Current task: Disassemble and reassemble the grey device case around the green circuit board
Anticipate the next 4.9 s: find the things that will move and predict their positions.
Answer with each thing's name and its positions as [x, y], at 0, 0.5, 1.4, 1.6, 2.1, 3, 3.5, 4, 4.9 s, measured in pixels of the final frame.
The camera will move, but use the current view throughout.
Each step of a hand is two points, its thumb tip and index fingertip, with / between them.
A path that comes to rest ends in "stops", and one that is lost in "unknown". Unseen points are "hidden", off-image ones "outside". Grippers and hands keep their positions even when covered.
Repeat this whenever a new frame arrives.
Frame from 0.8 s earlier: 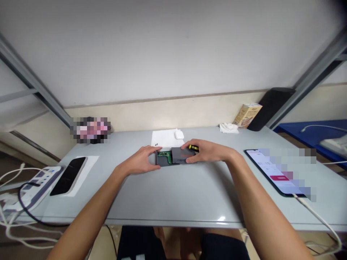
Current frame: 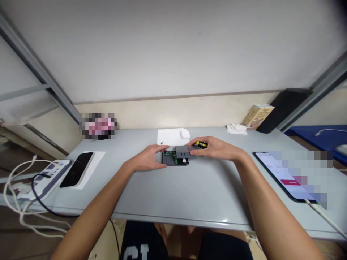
black and yellow screwdriver: [200, 144] [191, 150] [207, 136] [199, 131] [180, 137] [181, 136] [180, 137] [182, 135] [212, 132]
grey vented case cover: [188, 151] [183, 157] [180, 153] stops
left hand: [165, 167]/[169, 147] [168, 168]/[170, 146] [171, 149]/[169, 159] [168, 143]/[166, 156] [156, 147]/[162, 143] [161, 144]/[162, 142] [161, 143]/[161, 145] [161, 142]/[163, 143] [185, 152]/[189, 148]
right hand: [190, 153]/[187, 149] [187, 167]/[183, 155] [223, 116]/[209, 127] [215, 118]/[202, 127] [185, 130]/[182, 135] [189, 128]/[184, 134] [189, 128]/[183, 134] [190, 126]/[186, 130] [223, 113]/[218, 123]

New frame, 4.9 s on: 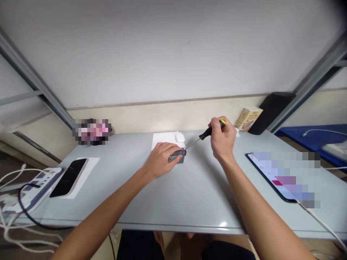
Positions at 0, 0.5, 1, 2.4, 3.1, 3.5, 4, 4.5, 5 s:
black and yellow screwdriver: [205, 135] [203, 136] [200, 134] [176, 140] [176, 141] [176, 141] [177, 139] stops
left hand: [180, 155]/[184, 151] [178, 155]/[183, 151] [178, 155]/[182, 153] [158, 146]/[159, 148] [157, 147]/[159, 148] [158, 147]/[160, 149] [157, 144]/[158, 147] stops
right hand: [213, 117]/[210, 127] [207, 119]/[207, 128] [205, 119]/[203, 125] [183, 133]/[179, 136] [182, 134]/[179, 138] [184, 133]/[180, 136] [185, 132]/[180, 135] [186, 130]/[181, 135] [187, 130]/[182, 133]

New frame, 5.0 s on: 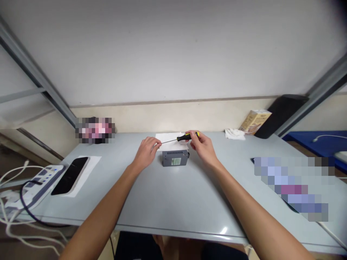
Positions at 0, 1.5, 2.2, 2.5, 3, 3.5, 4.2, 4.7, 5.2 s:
black and yellow screwdriver: [181, 139] [195, 138] [190, 140] [198, 134] [201, 136] [201, 136] [179, 140] [176, 143] [179, 141]
grey case base with green circuit board: [175, 159] [175, 159] [175, 159] [175, 159] [176, 159] [177, 161] [174, 151] stops
grey vented case cover: [175, 155] [175, 155] [175, 155] [175, 154] [176, 158] [177, 162] [174, 152] stops
left hand: [160, 144]/[161, 147] [164, 147]/[164, 146] [166, 156]/[169, 153] [166, 155]/[169, 152] [170, 152]/[169, 153] [172, 172]/[176, 154] [161, 143]/[164, 153] [155, 146]/[159, 147] [159, 147]/[161, 149]
right hand: [191, 131]/[186, 134] [205, 124]/[198, 132] [198, 128]/[193, 135] [210, 121]/[204, 130] [211, 126]/[207, 133] [211, 126]/[207, 134] [186, 134]/[182, 137] [184, 137]/[179, 140] [189, 134]/[183, 138]

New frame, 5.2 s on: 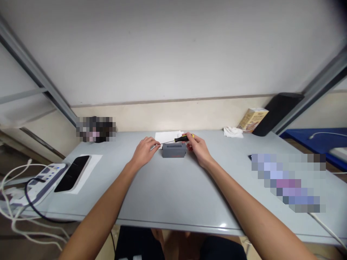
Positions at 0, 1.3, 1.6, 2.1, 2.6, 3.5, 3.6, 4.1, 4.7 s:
black and yellow screwdriver: [178, 139] [180, 134] [180, 133] [184, 133] [188, 134] [187, 135] [187, 135] [187, 135] [177, 141]
left hand: [159, 145]/[161, 147] [159, 137]/[159, 137] [159, 137]/[160, 136] [162, 139]/[161, 136] [163, 140]/[164, 142] [163, 143]/[166, 145] [163, 143]/[166, 145] [159, 147]/[167, 145] [152, 143]/[157, 143]
right hand: [188, 132]/[182, 136] [191, 128]/[184, 132] [193, 128]/[185, 130] [198, 125]/[188, 129] [199, 123]/[192, 131] [197, 124]/[191, 132] [197, 125]/[191, 132] [198, 124]/[192, 132] [184, 135]/[180, 138]

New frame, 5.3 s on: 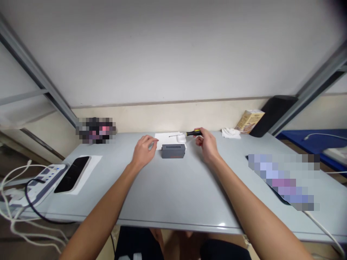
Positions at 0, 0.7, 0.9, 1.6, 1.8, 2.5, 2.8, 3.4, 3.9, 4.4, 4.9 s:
black and yellow screwdriver: [189, 134] [202, 136] [201, 137] [203, 136] [202, 136] [198, 135] [199, 136] [203, 134] [202, 136] stops
left hand: [156, 142]/[160, 142] [182, 150]/[182, 143] [180, 151]/[181, 146] [180, 150]/[182, 145] [180, 150]/[182, 144] [177, 145]/[178, 145] [177, 144]/[177, 146] [180, 147]/[180, 144] [180, 148]/[181, 144] stops
right hand: [200, 127]/[195, 131] [211, 126]/[208, 132] [210, 128]/[207, 132] [212, 128]/[208, 132] [212, 128]/[208, 131] [208, 128]/[204, 131] [208, 128]/[205, 130] [213, 127]/[210, 130] [210, 128]/[208, 132] stops

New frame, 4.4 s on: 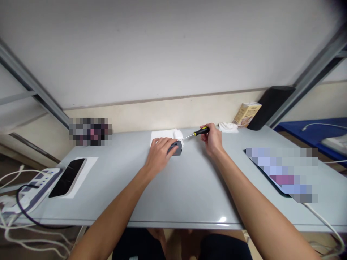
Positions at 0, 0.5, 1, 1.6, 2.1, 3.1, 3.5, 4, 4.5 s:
black and yellow screwdriver: [197, 133] [198, 133] [199, 133] [201, 133] [203, 132] [192, 148] [193, 149] [192, 149] [190, 150]
grey case base with green circuit board: [173, 147] [173, 147] [173, 148] [171, 149] [171, 149] [172, 156] stops
grey vented case cover: [173, 148] [173, 149] [173, 149] [171, 149] [171, 149] [172, 155] stops
left hand: [176, 146]/[178, 142] [176, 146]/[179, 143] [173, 147]/[180, 143] [171, 151]/[178, 139] [165, 148]/[167, 143] [164, 149]/[169, 150] [158, 145]/[164, 146] [157, 147]/[165, 149] [168, 154]/[173, 153]
right hand: [206, 126]/[203, 128] [205, 125]/[203, 128] [208, 126]/[205, 129] [212, 126]/[207, 128] [213, 126]/[209, 128] [190, 138]/[192, 147] stops

